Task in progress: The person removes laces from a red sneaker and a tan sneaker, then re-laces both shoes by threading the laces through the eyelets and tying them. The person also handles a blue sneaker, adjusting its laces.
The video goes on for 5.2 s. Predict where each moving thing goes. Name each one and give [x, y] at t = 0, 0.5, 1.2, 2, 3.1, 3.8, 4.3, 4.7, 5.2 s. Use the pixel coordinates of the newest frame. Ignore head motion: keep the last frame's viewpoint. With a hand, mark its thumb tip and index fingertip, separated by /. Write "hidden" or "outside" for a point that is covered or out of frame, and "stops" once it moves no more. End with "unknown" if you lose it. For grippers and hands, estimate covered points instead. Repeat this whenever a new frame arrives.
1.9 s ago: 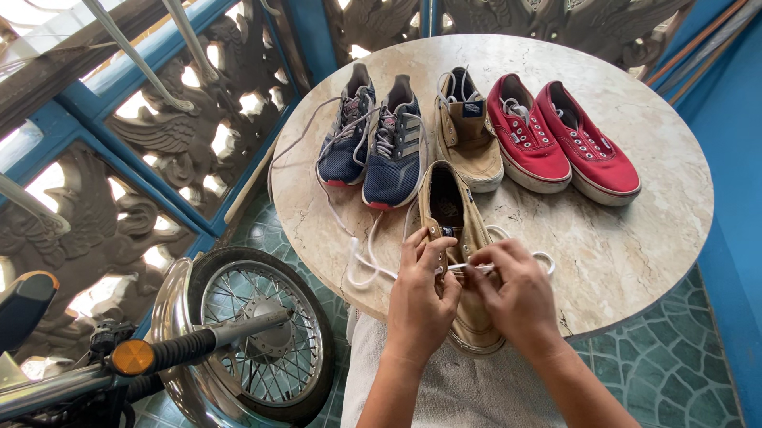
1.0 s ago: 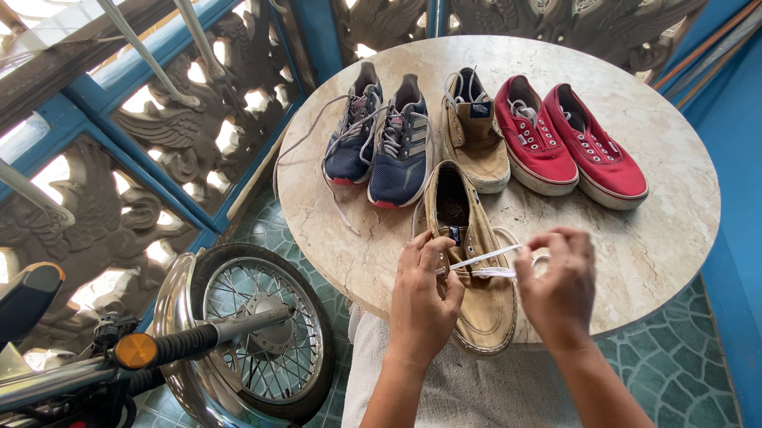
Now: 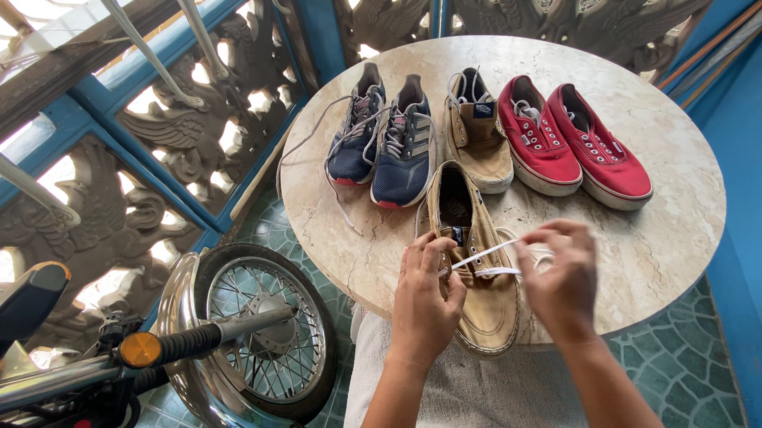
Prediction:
white shoelace: [506, 256] [543, 263] [529, 261] [532, 253] [516, 245] [535, 292] [530, 289] [548, 292] [490, 301]
left hand: [452, 276]/[450, 245] [451, 276]/[451, 246] [453, 275]/[452, 247] [490, 304]/[462, 242] [492, 303]/[469, 243] [516, 284]/[522, 280] [542, 299]/[495, 239] [506, 266]/[506, 259] [455, 247]/[471, 251]
right hand: [516, 248]/[528, 247] [620, 249]/[636, 238] [542, 245]/[552, 243] [556, 239]/[555, 242] [490, 296]/[507, 294] [542, 268]/[540, 250] [526, 265]/[507, 259] [540, 263]/[519, 253] [488, 283]/[499, 261]

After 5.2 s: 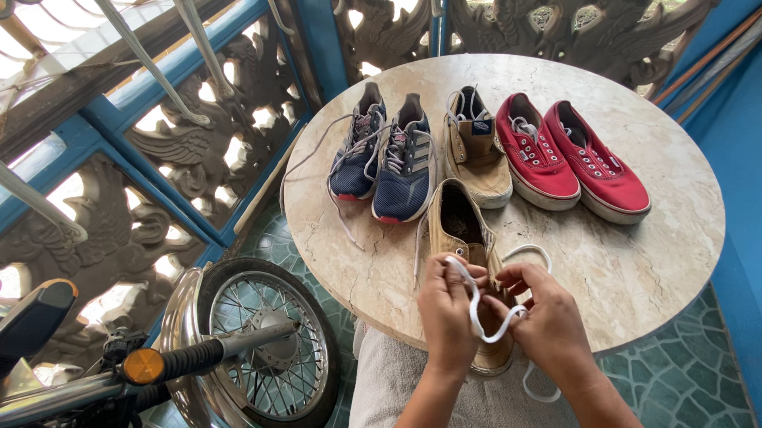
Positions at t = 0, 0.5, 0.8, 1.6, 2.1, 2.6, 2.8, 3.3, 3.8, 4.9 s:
tan canvas sneaker: [472, 262] [472, 262] [472, 262] [472, 262] [472, 262] [466, 270] [468, 271] [466, 271] [489, 270] [546, 214]
white shoelace: [491, 315] [532, 288] [510, 262] [546, 264] [530, 267] [494, 187] [451, 216] [462, 212] [469, 224] [531, 184]
navy blue running sneaker: [404, 163] [404, 163] [404, 163] [404, 163] [404, 163] [404, 163] [404, 163] [404, 163] [404, 163] [414, 185]
gray shoelace: [395, 147] [395, 147] [395, 147] [395, 147] [395, 147] [395, 147] [395, 147] [395, 147] [395, 147] [405, 167]
left hand: [455, 262]/[471, 265] [549, 311]/[539, 276] [452, 256]/[468, 279] [489, 278]/[510, 290] [515, 280]/[515, 272] [488, 291]/[439, 239] [478, 289]/[430, 243] [445, 275]/[432, 250] [457, 273]/[463, 249] [440, 240]/[404, 211]
right hand: [489, 297]/[499, 275] [541, 259]/[528, 248] [565, 253]/[552, 239] [570, 237]/[560, 272] [533, 237]/[518, 219] [498, 167]/[495, 161] [462, 213]/[459, 192] [489, 215]/[487, 199] [472, 255]/[480, 254] [524, 284]/[582, 194]

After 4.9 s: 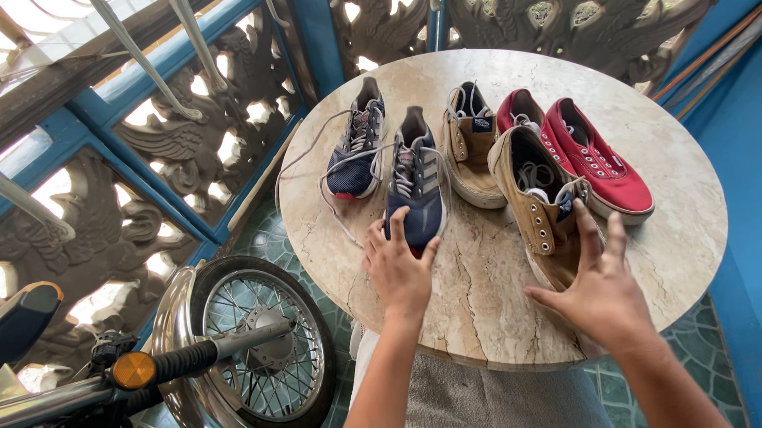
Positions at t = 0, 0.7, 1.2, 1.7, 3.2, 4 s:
tan canvas sneaker: [551, 216] [554, 149] [562, 154] stops
navy blue running sneaker: [414, 184] [471, 263] [476, 278] [478, 284] [493, 306] [493, 304]
gray shoelace: [405, 166] [460, 239] [448, 233] [443, 237] [490, 257] [490, 259]
left hand: [440, 241]/[404, 211] [526, 353]/[483, 312] [564, 377]/[537, 329] [536, 352]/[521, 308] [488, 252]/[482, 246] [483, 253]/[479, 248]
right hand: [526, 286]/[586, 194] [535, 202]/[583, 140] [466, 243]/[460, 216] [469, 242]/[467, 226] [492, 253]/[502, 235] [487, 265]/[504, 256]

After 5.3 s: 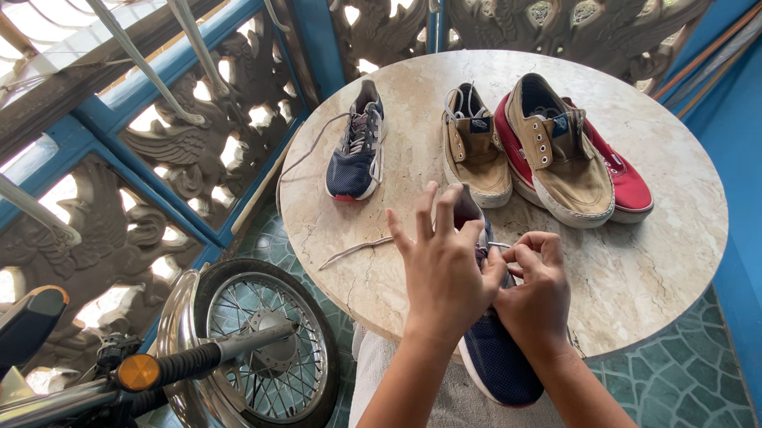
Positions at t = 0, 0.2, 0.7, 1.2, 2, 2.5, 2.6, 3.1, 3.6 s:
gray shoelace: [486, 250] [490, 255] [459, 249] [487, 249] [463, 258] [458, 266] [479, 267] [477, 262] [451, 271]
left hand: [485, 249]/[472, 237] [469, 243]/[469, 249] [429, 238]/[431, 244] [482, 248]/[468, 246] [456, 252]/[457, 260] [415, 253]/[411, 250] [463, 253]/[446, 236] [468, 256]/[473, 255] [415, 299]/[444, 274]

